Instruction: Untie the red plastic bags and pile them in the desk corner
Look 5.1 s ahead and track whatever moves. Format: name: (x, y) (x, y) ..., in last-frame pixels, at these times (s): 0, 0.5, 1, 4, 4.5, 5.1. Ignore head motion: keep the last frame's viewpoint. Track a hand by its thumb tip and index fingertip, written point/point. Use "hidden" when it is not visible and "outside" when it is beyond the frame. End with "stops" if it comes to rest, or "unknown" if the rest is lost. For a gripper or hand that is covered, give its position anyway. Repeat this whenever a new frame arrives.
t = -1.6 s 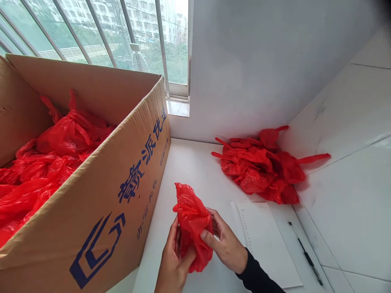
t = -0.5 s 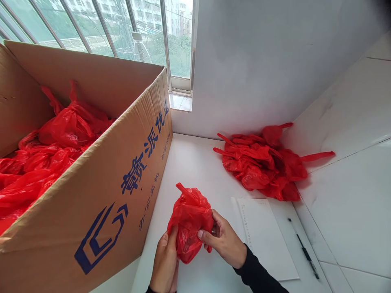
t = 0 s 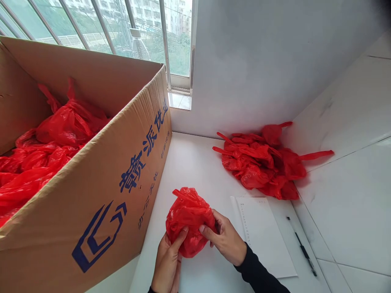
knotted red plastic bag: (189, 222) (190, 220) (193, 217) hidden (98, 128) (98, 128)
knotted red plastic bag: hidden hidden hidden (235, 134) (234, 132) (208, 239)
left hand: (189, 226)/(184, 213) (191, 231)/(185, 215) (179, 226)/(168, 211) unknown
right hand: (201, 225)/(202, 225) (205, 225)/(203, 223) (206, 227)/(201, 224) (259, 164)/(254, 159) (240, 133)/(238, 131) (222, 227)/(220, 199)

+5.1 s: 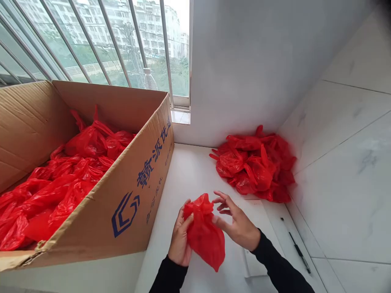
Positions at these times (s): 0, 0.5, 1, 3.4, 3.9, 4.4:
knotted red plastic bag: (205, 230) (200, 228) (199, 235) hidden hidden (199, 239)
left hand: (195, 211)/(190, 199) (187, 214)/(192, 208) (193, 221)/(191, 210) outside unknown
right hand: (215, 217)/(214, 196) (206, 221)/(204, 203) (199, 228)/(197, 215) unknown

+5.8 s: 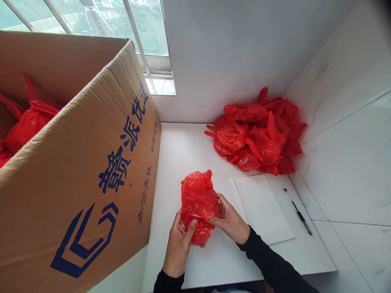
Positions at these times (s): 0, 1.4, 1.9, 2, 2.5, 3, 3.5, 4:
knotted red plastic bag: (199, 205) (191, 221) (196, 225) (196, 225) (195, 221) (197, 222) (198, 217) (196, 216)
left hand: (196, 219)/(189, 205) (169, 203)/(172, 202) (190, 209)/(191, 201) (195, 210)/(193, 200) (189, 207)/(192, 199) (194, 210)/(186, 192) (198, 213)/(187, 192) (188, 209)/(188, 197)
right hand: (207, 219)/(206, 199) (206, 230)/(197, 222) (204, 227)/(195, 207) (204, 225)/(199, 206) (206, 224)/(196, 214) (206, 216)/(200, 208) (208, 216)/(206, 212) (208, 222)/(206, 215)

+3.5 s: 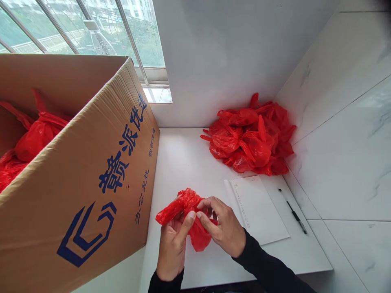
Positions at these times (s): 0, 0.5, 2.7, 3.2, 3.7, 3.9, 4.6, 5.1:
knotted red plastic bag: hidden hidden hidden (228, 130) (211, 166) (203, 208) (198, 226) (203, 219)
left hand: (191, 212)/(183, 194) (183, 209)/(184, 198) unknown

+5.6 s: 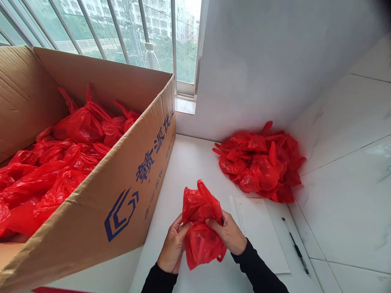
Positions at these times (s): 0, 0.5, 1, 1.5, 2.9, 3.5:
left hand: (197, 223)/(196, 207) (200, 227)/(200, 215) (200, 232)/(202, 223) (197, 224)/(194, 212) (189, 220)/(187, 209) (193, 222)/(190, 211)
right hand: (208, 217)/(206, 218) (209, 214)/(205, 212) (209, 214)/(207, 216) (206, 225)/(203, 219) (204, 239)/(201, 211) (211, 215)/(205, 209)

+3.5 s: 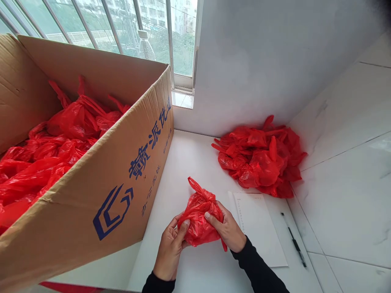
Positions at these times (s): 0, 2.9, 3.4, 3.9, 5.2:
knotted red plastic bag: hidden hidden (254, 133) (218, 156) (192, 240)
right hand: (208, 211)/(203, 205) (232, 211)/(225, 210) (254, 140)/(254, 126) (237, 167)/(232, 162) (199, 213)/(198, 212)

